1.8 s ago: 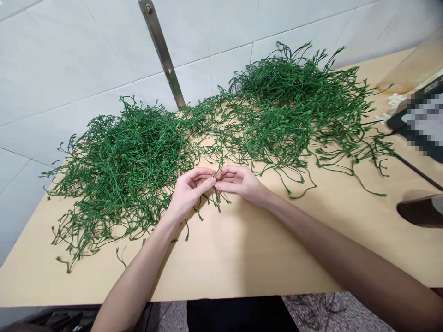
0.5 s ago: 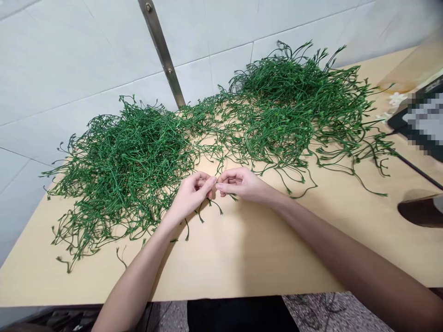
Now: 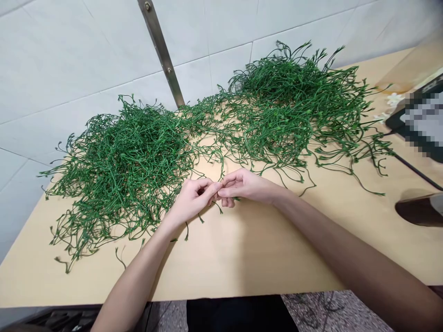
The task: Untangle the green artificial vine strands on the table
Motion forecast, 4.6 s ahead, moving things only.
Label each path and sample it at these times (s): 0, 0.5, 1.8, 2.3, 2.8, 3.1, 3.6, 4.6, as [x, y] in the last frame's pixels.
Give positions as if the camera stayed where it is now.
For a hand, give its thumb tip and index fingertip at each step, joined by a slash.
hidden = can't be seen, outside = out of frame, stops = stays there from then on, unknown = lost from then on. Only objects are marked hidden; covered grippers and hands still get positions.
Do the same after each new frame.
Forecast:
bunch of green artificial vine strands: [210, 196] [212, 195] [208, 195] [210, 195] [211, 196] [208, 193] [226, 193] [229, 190]
left hand: [223, 185]/[215, 202] [221, 183]/[215, 198] [211, 173]/[212, 177] [214, 173]/[215, 179] [198, 163]/[199, 172] [201, 174]/[202, 181] [244, 208]/[237, 221] [200, 170]/[199, 155]
right hand: [218, 196]/[216, 198] [218, 191]/[222, 199] [215, 187]/[223, 198] [208, 187]/[228, 193] [205, 192]/[236, 195] [211, 206]/[210, 204] [217, 174]/[216, 177] [214, 177]/[218, 185]

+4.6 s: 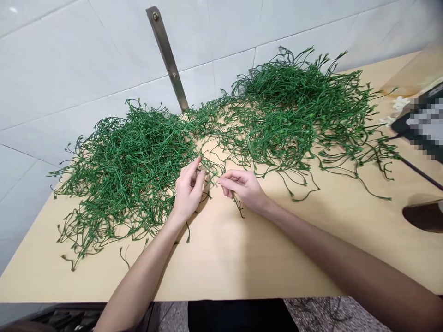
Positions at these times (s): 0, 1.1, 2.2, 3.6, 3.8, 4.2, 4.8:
bunch of green artificial vine strands: [232, 192] [243, 159] [229, 188] [216, 209] [231, 213] [239, 230] [241, 217]
left hand: [203, 172]/[203, 157] [200, 173]/[199, 162] [200, 167]/[219, 172] [220, 202]/[229, 201] [236, 206]/[238, 208] [243, 231]/[237, 225] [242, 214]/[231, 209]
right hand: [217, 179]/[221, 187] [254, 145]/[255, 154] [248, 151]/[256, 169] [245, 147]/[233, 180] [254, 140]/[249, 170] [265, 135]/[260, 163] [268, 134]/[246, 161]

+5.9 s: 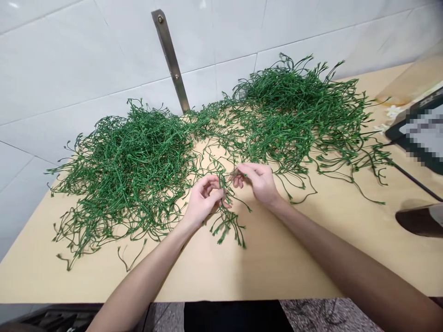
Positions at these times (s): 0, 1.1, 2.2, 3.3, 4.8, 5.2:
bunch of green artificial vine strands: [226, 205] [218, 199] [213, 204] [212, 203] [209, 211] [208, 211]
left hand: [230, 193]/[220, 183] [222, 185]/[213, 184] [227, 195]/[210, 191] [219, 196]/[212, 186] [227, 184]/[216, 201] [228, 195]/[214, 205]
right hand: [235, 166]/[234, 178] [222, 185]/[225, 186] [219, 191]/[224, 195] [223, 182]/[226, 190] [217, 189]/[232, 203] [218, 195]/[235, 204]

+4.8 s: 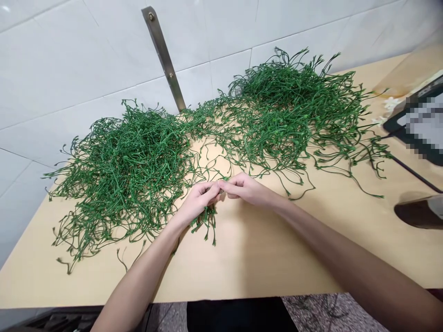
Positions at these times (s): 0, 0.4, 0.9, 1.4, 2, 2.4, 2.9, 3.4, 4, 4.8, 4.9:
bunch of green artificial vine strands: [208, 210] [206, 211] [208, 199] [210, 197] [210, 201] [211, 201] [208, 195] [211, 197] [209, 200] stops
left hand: [224, 183]/[214, 200] [225, 194]/[212, 204] [203, 167]/[208, 183] [212, 180]/[208, 176] [227, 188]/[211, 180] [229, 190]/[215, 183] [209, 174]/[203, 177] [214, 180]/[206, 179] [217, 185]/[213, 182] stops
right hand: [215, 188]/[230, 202] [215, 194]/[233, 202] [230, 162]/[222, 173] [215, 180]/[216, 182] [216, 183]/[218, 185] [214, 181]/[217, 184] [230, 162]/[232, 167] [219, 175]/[221, 186] [224, 173]/[224, 185] [216, 193]/[219, 189] [217, 191]/[217, 187]

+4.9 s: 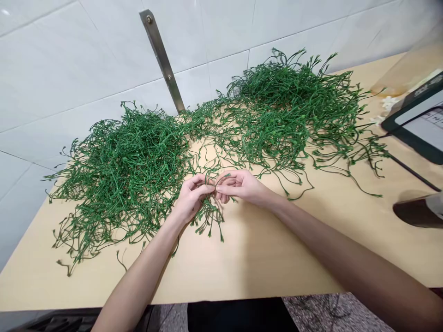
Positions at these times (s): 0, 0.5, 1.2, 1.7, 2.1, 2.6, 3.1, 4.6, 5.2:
bunch of green artificial vine strands: [209, 203] [207, 203] [206, 206] [207, 206] [204, 208] [199, 212] [203, 210] [208, 202] [219, 205]
left hand: [216, 188]/[212, 185] [217, 186]/[211, 184] [220, 189]/[213, 185] [221, 194]/[216, 183] [224, 195]/[210, 194] [220, 185]/[214, 207] [226, 196]/[209, 203] [207, 178]/[205, 183] [225, 188]/[226, 188]
right hand: [215, 192]/[216, 188] [217, 180]/[219, 182] [220, 197]/[217, 191] [221, 193]/[220, 195] [221, 193]/[223, 196] [216, 187]/[228, 201] [213, 195]/[232, 201] [224, 180]/[217, 179] [239, 165]/[235, 166]

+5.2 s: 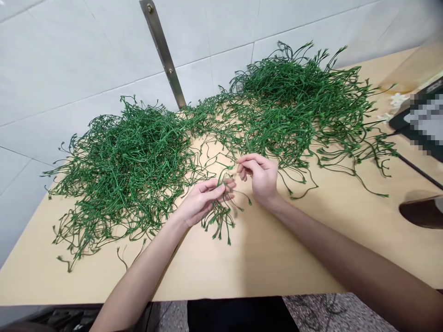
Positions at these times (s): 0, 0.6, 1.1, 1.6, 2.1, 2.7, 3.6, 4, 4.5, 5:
bunch of green artificial vine strands: [220, 203] [214, 199] [209, 203] [206, 203] [204, 207] [202, 209] [207, 203] [208, 203] [192, 193] [200, 201]
left hand: [227, 186]/[228, 186] [224, 180]/[220, 185] [224, 182]/[219, 186] [224, 183]/[219, 189] [224, 183]/[218, 192] [224, 187]/[207, 204] [239, 199]/[201, 203] [240, 197]/[200, 207] [202, 172]/[190, 196] [205, 169]/[200, 181]
right hand: [242, 163]/[237, 163] [229, 167]/[228, 180] [218, 187]/[221, 186] [234, 156]/[225, 190] [221, 190]/[222, 193] [219, 187]/[232, 200] [215, 205]/[242, 194] [214, 205]/[241, 196] [218, 181]/[243, 180] [214, 178]/[206, 172]

